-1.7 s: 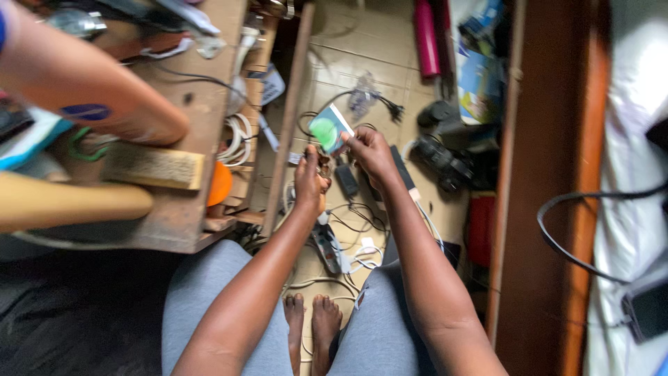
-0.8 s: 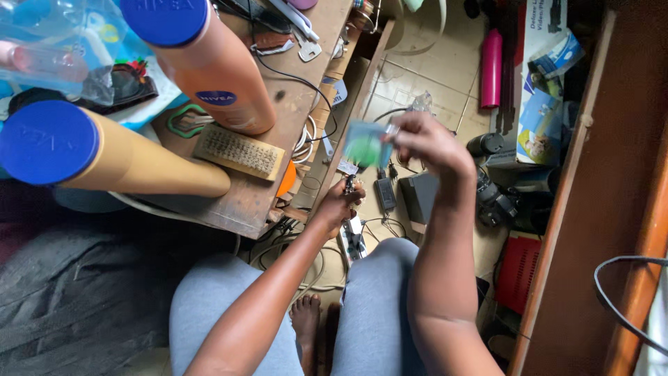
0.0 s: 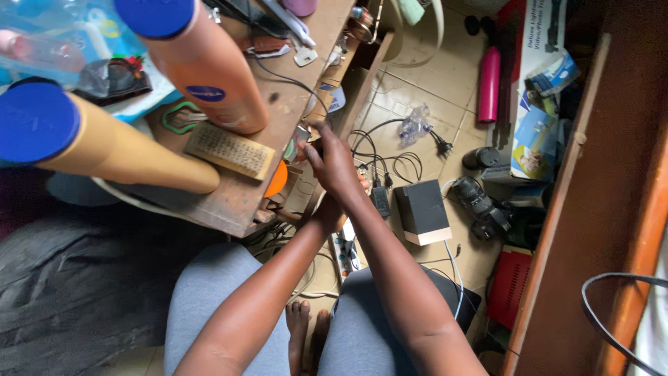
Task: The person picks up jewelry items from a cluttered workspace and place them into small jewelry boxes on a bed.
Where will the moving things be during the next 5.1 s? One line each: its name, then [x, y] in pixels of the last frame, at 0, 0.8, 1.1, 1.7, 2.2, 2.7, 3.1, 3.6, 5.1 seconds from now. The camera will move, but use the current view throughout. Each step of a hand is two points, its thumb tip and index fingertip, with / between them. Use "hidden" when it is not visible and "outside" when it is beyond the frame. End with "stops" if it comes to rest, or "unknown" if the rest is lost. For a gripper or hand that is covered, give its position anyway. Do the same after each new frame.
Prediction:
black perfume box with beige band: [422, 211] [420, 206] [415, 201] [426, 190] [416, 200] [414, 212] [408, 228] [411, 226] [385, 126]
bunch of bracelets and black jewelry: [361, 180] [396, 204] [384, 194] [371, 184] [372, 186] [372, 190] [365, 194] [385, 186] [332, 179]
white cable: [455, 269] [455, 269] [455, 269] [455, 269] [455, 269] [455, 269] [480, 243] [465, 232] [465, 232]
left hand: [358, 185]/[361, 183] [400, 202]/[399, 198] [392, 193]/[387, 191] [384, 188]/[378, 185] [380, 189]/[373, 186] [382, 191]/[375, 188] [377, 198]/[371, 194] [392, 197]/[386, 192] [333, 174]/[322, 167]
right hand: [300, 145]/[306, 123] [408, 216]/[446, 211] [405, 216]/[447, 198] [425, 211]/[455, 194] [404, 224]/[441, 204] [410, 222]/[430, 213] [457, 229]/[457, 237] [428, 253]/[416, 248] [422, 111]/[435, 107]

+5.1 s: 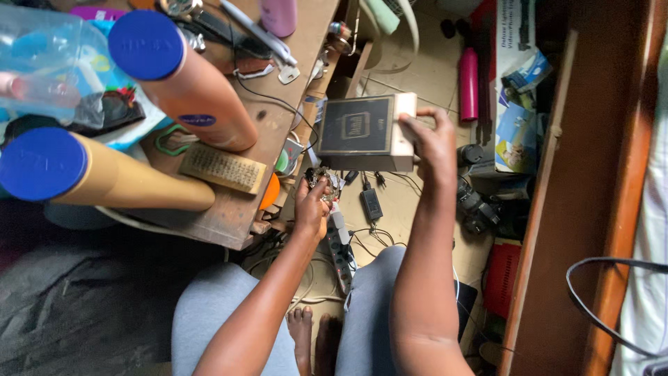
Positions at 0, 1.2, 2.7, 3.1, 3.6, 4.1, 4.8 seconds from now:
black perfume box with beige band: [367, 133] [381, 149] [413, 201] stops
bunch of bracelets and black jewelry: [323, 185] [326, 201] [360, 163] [360, 176] [340, 175] [340, 181] [338, 181]
wooden drawer: [342, 92] [342, 92] [342, 92] [342, 92] [342, 92] [339, 124] [339, 126]
left hand: [324, 181]/[313, 174] [334, 204]/[333, 195] [345, 162]/[356, 168] [348, 161]/[352, 161] [323, 162]/[329, 162] [324, 170]/[329, 169] [322, 170]/[328, 171]
right hand: [402, 115]/[415, 110] [426, 125]/[423, 126] [353, 194]/[350, 184] [391, 189]/[394, 183] [347, 181]/[345, 167] [324, 144]/[341, 125] [323, 146]/[343, 126]

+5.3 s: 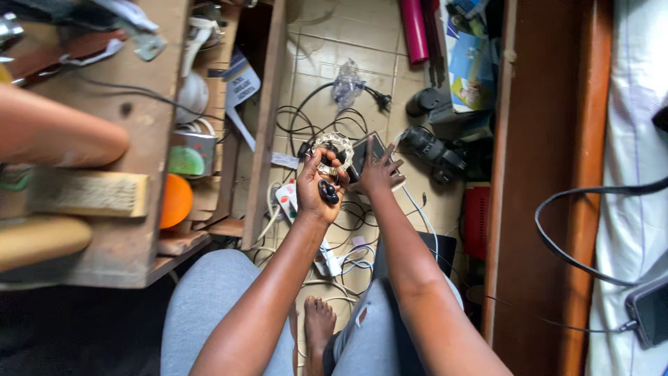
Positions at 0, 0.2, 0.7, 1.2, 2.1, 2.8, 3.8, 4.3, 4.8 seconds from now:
black perfume box with beige band: [374, 159] [374, 158] [262, 87] [261, 92] [370, 171] [370, 171] [358, 183] [404, 324] hidden
bunch of bracelets and black jewelry: [332, 164] [345, 165] [243, 156] [253, 165] [319, 165] [290, 169] [299, 187] hidden hidden
wooden drawer: [255, 125] [255, 125] [255, 125] [255, 125] [258, 121] [239, 124] [222, 76] [222, 76] hidden
left hand: [316, 152]/[320, 152] [330, 154]/[334, 156] [211, 151]/[220, 146] [222, 159]/[231, 157] [297, 152]/[304, 147] [265, 155]/[275, 151] [270, 169]/[283, 168] unknown
right hand: [345, 187]/[373, 136] [358, 170]/[387, 128] [301, 88]/[284, 90] [293, 86]/[291, 78] [291, 166]/[328, 137] [283, 151]/[319, 116] [368, 198]/[336, 201] [466, 319]/[398, 306] unknown

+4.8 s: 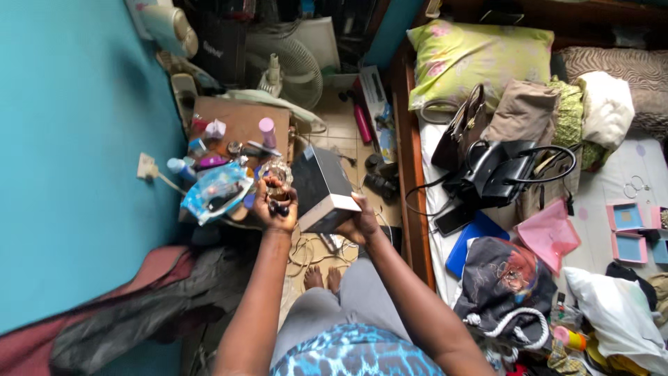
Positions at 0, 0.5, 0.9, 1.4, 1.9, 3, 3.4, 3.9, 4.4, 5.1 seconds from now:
black perfume box with beige band: [325, 189] [267, 184] [275, 188] [323, 171] [358, 130] [281, 49] [259, 65] [247, 60] [245, 50] [245, 50]
bunch of bracelets and black jewelry: [276, 185] [218, 192] [237, 203] [292, 178] [286, 163] [269, 62] [263, 74] [258, 61] [253, 74] [255, 95]
left hand: [258, 180]/[265, 179] [196, 194]/[205, 189] [219, 194]/[227, 192] [277, 172]/[281, 170] [272, 156]/[277, 156] [258, 64]/[260, 63] [255, 76]/[256, 76] [248, 64]/[251, 64] [251, 73]/[243, 84] [250, 97]/[252, 98]
right hand: [356, 195]/[332, 199] [305, 188]/[304, 178] [278, 211]/[292, 184] [326, 182]/[346, 169] [369, 141]/[389, 130] [288, 64]/[290, 46] [258, 80]/[251, 66] [254, 69]/[252, 59] [271, 65]/[267, 72] [293, 86]/[290, 86]

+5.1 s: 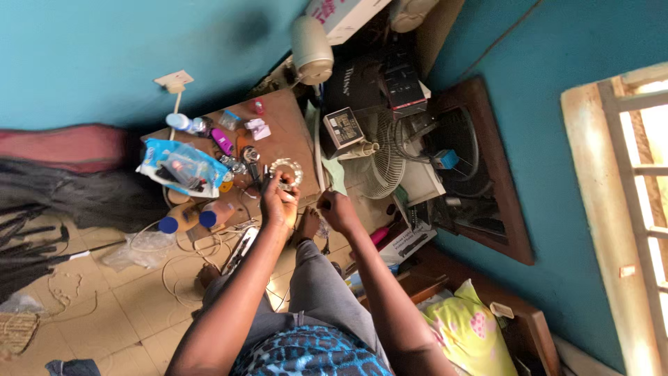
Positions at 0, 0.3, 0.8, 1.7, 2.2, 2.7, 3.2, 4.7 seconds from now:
bunch of bracelets and black jewelry: [284, 175] [317, 170] [314, 173] [303, 181] [306, 182] [304, 182] [314, 187] [342, 204]
left hand: [277, 173]/[280, 174] [308, 167]/[310, 168] [305, 174]/[307, 172] [294, 179]/[295, 178] [298, 180]/[298, 179] [296, 181]/[297, 181] [306, 186]/[307, 185] [338, 200]/[338, 200]
right hand: [323, 206]/[322, 202] [350, 182]/[349, 177] [345, 135]/[342, 125] [329, 137]/[338, 118] [343, 142]/[338, 130] [347, 130]/[344, 124] [376, 160]/[371, 166] [346, 205]/[344, 206]

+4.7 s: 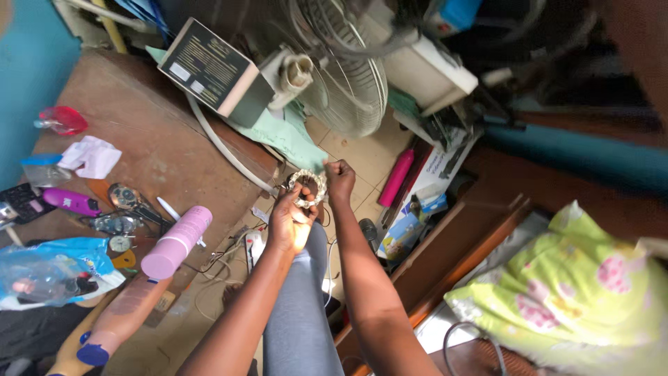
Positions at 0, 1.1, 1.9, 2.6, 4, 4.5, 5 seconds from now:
bunch of bracelets and black jewelry: [306, 190] [295, 193] [296, 142] [296, 148] [301, 146] stops
left hand: [295, 189]/[296, 186] [286, 191]/[287, 187] [292, 139]/[292, 137] [292, 143]/[295, 145] [294, 144]/[295, 140] [296, 143]/[296, 137] [297, 144]/[299, 142]
right hand: [329, 164]/[327, 167] [312, 177]/[308, 154] [288, 113]/[287, 106] [287, 103]/[285, 101] [318, 133]/[309, 114] [293, 105]/[286, 92] [295, 107]/[303, 98]

